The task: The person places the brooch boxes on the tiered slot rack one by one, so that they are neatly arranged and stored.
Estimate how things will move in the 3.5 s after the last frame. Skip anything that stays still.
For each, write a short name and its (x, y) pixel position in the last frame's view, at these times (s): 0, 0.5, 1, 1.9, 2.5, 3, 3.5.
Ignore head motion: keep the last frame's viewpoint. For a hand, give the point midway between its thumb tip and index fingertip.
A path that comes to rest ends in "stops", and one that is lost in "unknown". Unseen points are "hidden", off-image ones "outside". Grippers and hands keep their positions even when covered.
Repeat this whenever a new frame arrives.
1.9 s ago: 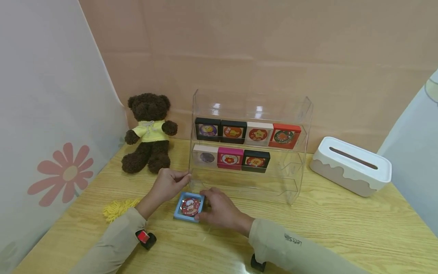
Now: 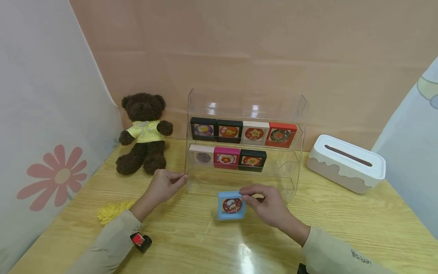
light blue brooch box: (232, 205) (250, 192) (269, 175) (288, 148) (282, 152) (280, 155) (279, 158)
right hand: (244, 198) (266, 187) (287, 170) (311, 143) (301, 146) (298, 149) (296, 152)

